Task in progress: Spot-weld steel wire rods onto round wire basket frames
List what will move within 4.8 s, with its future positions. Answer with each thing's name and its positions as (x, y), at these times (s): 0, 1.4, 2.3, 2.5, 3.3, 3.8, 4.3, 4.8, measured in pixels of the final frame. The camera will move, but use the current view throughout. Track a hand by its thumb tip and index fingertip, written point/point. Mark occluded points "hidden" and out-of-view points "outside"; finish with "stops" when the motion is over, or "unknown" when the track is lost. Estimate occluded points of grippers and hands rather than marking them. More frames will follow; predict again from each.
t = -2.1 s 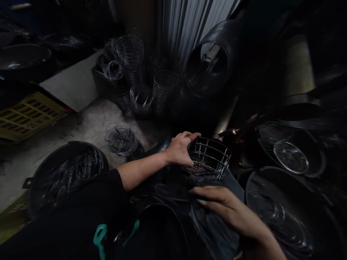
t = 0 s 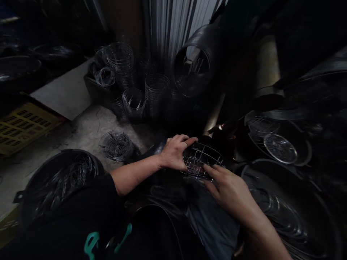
round wire basket frame: (202, 160) (213, 134) (210, 131) (201, 146) (213, 142) (216, 138) (212, 129) (210, 135)
bunch of short steel rods: hidden (216, 135) (210, 154) (196, 167) hidden hidden hidden (202, 163)
left hand: (196, 170)/(199, 140) (202, 141)/(205, 114) (194, 142)/(187, 122) (189, 157)/(191, 126) (202, 152)/(203, 123) (204, 145)/(206, 117) (206, 135)/(206, 109) (194, 143)/(190, 121)
right hand: (206, 175)/(201, 165) (218, 137)/(213, 136) (205, 165)/(202, 160) (199, 171)/(190, 162) (215, 152)/(208, 147) (217, 142)/(211, 139) (217, 151)/(227, 133) (205, 167)/(199, 157)

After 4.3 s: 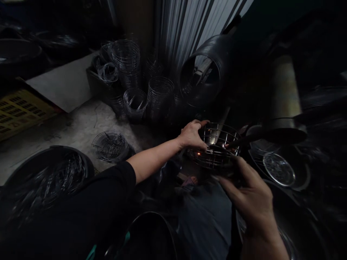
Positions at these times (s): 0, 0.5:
round wire basket frame: (216, 146) (211, 151)
left hand: (207, 151)/(210, 122) (194, 158)/(192, 132)
right hand: (219, 173)/(232, 154) (205, 193)/(199, 179)

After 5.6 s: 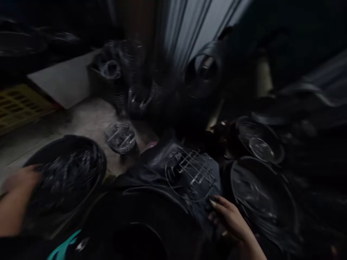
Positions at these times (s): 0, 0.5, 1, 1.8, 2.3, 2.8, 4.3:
large steel wire ring: hidden hidden hidden (299, 95) (273, 117) (222, 161) (195, 175)
right hand: (212, 200)/(210, 199) (255, 189)/(262, 195) (284, 187)/(284, 185) (315, 92)/(315, 93) unknown

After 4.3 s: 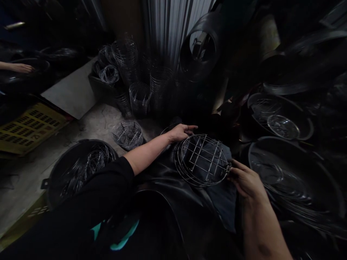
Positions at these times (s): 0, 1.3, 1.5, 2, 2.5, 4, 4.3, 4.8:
round wire basket frame: (203, 159) (200, 159) (202, 160) (202, 162) (201, 160) (201, 177) (201, 177) (203, 166)
large steel wire ring: (202, 161) (199, 162) (201, 163) (201, 166) (199, 163) (208, 144) (208, 163) (223, 186)
left hand: (190, 140)/(198, 127) (179, 146)/(188, 130) (187, 136)/(193, 126) (189, 142)/(201, 126) (184, 145)/(201, 131) (188, 128)/(197, 98) (205, 199)/(241, 200) (200, 149)/(212, 137)
right hand: (228, 168)/(227, 159) (223, 175)/(228, 164) (227, 175)/(230, 164) (222, 178)/(226, 163) (218, 179)/(221, 163) (257, 143)/(249, 138) (250, 173)/(239, 152) (254, 205)/(246, 163)

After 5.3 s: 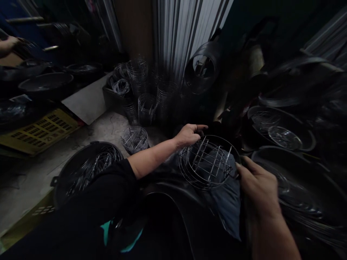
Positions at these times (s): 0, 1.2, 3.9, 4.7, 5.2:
large steel wire ring: (213, 160) (206, 164) hidden hidden hidden
left hand: (198, 140)/(209, 128) (201, 145)/(205, 137) (206, 153)/(207, 137) stops
right hand: (237, 164)/(239, 156) (223, 170)/(231, 163) (298, 257)/(298, 257) (266, 242)/(264, 242) (273, 236)/(273, 238)

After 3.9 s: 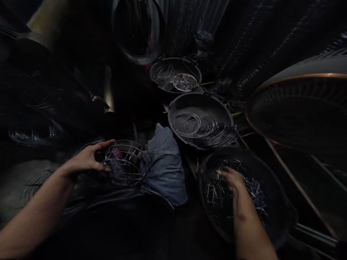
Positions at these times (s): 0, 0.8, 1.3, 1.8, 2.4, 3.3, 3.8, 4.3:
round wire basket frame: (126, 162) (126, 164) (126, 165) (123, 167) (110, 148) (107, 141) (100, 130) (97, 119)
bunch of short steel rods: hidden (208, 181) (210, 174) (208, 178) (110, 170) (109, 151) (104, 141) (98, 129)
left hand: (111, 166)/(113, 140) (110, 168)/(111, 142) (109, 170)/(112, 143) (104, 175)/(107, 146) (104, 162)/(97, 129) (105, 155)/(96, 126) (101, 147)/(87, 117) (98, 135)/(84, 106)
right hand: (219, 168)/(220, 167) (204, 176)/(204, 175) (207, 166)/(208, 166) (206, 168)/(207, 171) (109, 178)/(112, 175) (113, 150)/(109, 146) (106, 140)/(103, 139) (101, 126)/(98, 127)

